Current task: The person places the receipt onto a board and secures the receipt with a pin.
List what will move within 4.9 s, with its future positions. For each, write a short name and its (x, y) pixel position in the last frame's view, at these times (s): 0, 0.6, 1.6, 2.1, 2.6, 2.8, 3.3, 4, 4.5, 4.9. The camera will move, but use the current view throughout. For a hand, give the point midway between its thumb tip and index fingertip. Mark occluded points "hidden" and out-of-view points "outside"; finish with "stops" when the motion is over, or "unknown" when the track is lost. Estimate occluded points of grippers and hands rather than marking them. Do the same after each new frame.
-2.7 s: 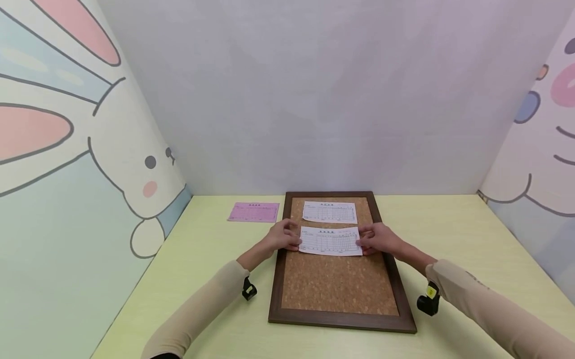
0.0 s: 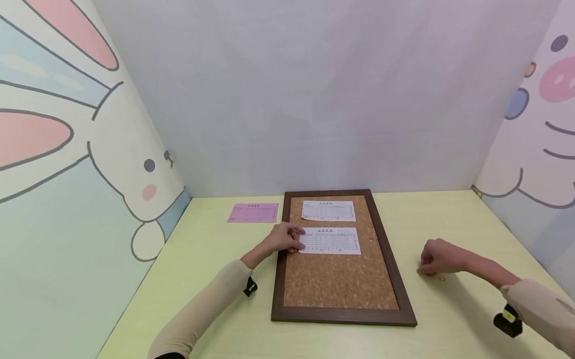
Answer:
green thumbtack: (420, 271) (412, 267) (410, 251) (408, 253) (408, 253) (408, 252) (399, 243) (344, 222) (332, 227) (331, 228)
right hand: (428, 279) (423, 272) (417, 258) (412, 257) (411, 257) (412, 257) (404, 245) (348, 225) (335, 229) (335, 230)

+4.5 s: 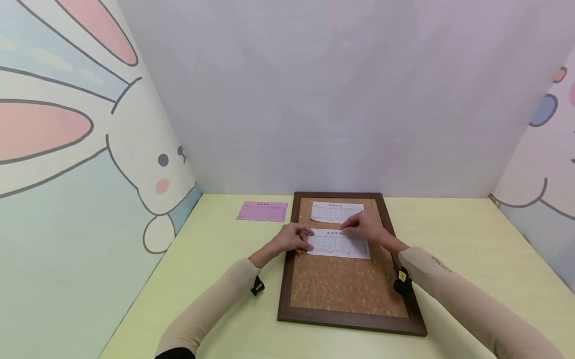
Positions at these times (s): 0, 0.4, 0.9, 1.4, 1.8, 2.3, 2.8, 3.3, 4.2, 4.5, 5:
left hand: (314, 246) (314, 245) (314, 246) (314, 246) (314, 246) (314, 246) (314, 246) (308, 248) (242, 209) (242, 206) (242, 215)
right hand: (345, 232) (345, 233) (344, 233) (344, 235) (344, 236) (349, 236) (360, 236) (390, 239) (396, 244) stops

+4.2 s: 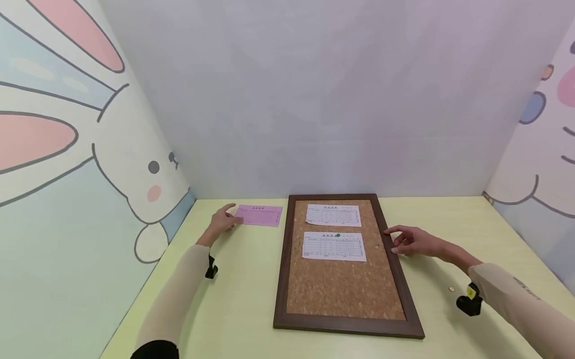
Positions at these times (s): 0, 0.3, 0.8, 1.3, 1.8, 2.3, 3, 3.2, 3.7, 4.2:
pink paper receipt: (258, 215) (260, 215) (258, 220) (255, 222) (256, 222) (256, 224) (260, 214) (274, 217) (304, 227) (318, 236)
left hand: (236, 213) (237, 210) (236, 220) (233, 224) (233, 223) (232, 227) (233, 220) (246, 222) (274, 230) (288, 239)
right hand: (392, 245) (391, 245) (392, 244) (392, 244) (392, 244) (393, 244) (392, 232) (384, 229) (359, 234) (354, 235)

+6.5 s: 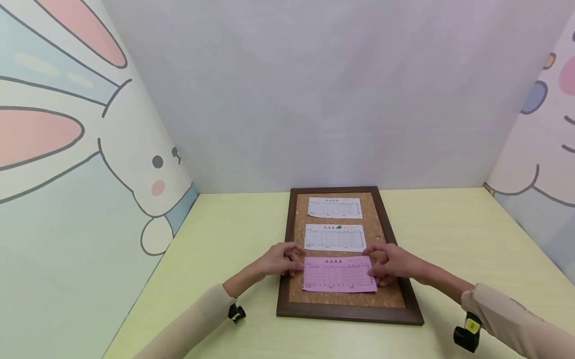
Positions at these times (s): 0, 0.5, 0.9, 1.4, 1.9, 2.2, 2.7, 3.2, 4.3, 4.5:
orange thumbtack: (451, 278) (451, 278) (451, 278) (450, 276) (440, 273) (434, 272) (424, 269) (432, 272) (426, 274) (426, 273)
left hand: (307, 265) (312, 274) stops
right hand: (368, 268) (392, 271) (444, 272) (461, 284) (455, 279) (435, 271) (428, 271) (437, 276) (429, 279) (429, 279)

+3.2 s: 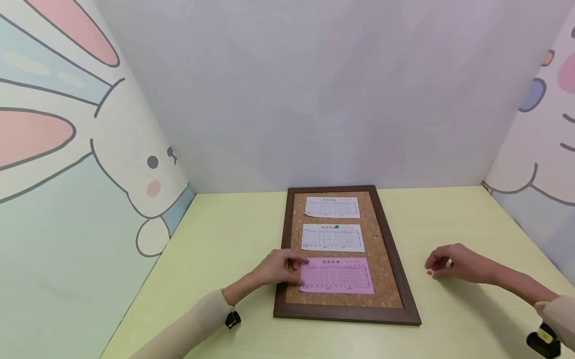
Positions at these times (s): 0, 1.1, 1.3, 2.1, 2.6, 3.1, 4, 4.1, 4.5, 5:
orange thumbtack: (429, 272) (424, 274) (423, 273) (423, 272) (417, 269) (409, 252) (361, 248) (358, 250) (339, 258) (337, 259)
right hand: (435, 276) (427, 280) (427, 279) (426, 277) (423, 275) (417, 258) (366, 253) (362, 255) (343, 262) (339, 262)

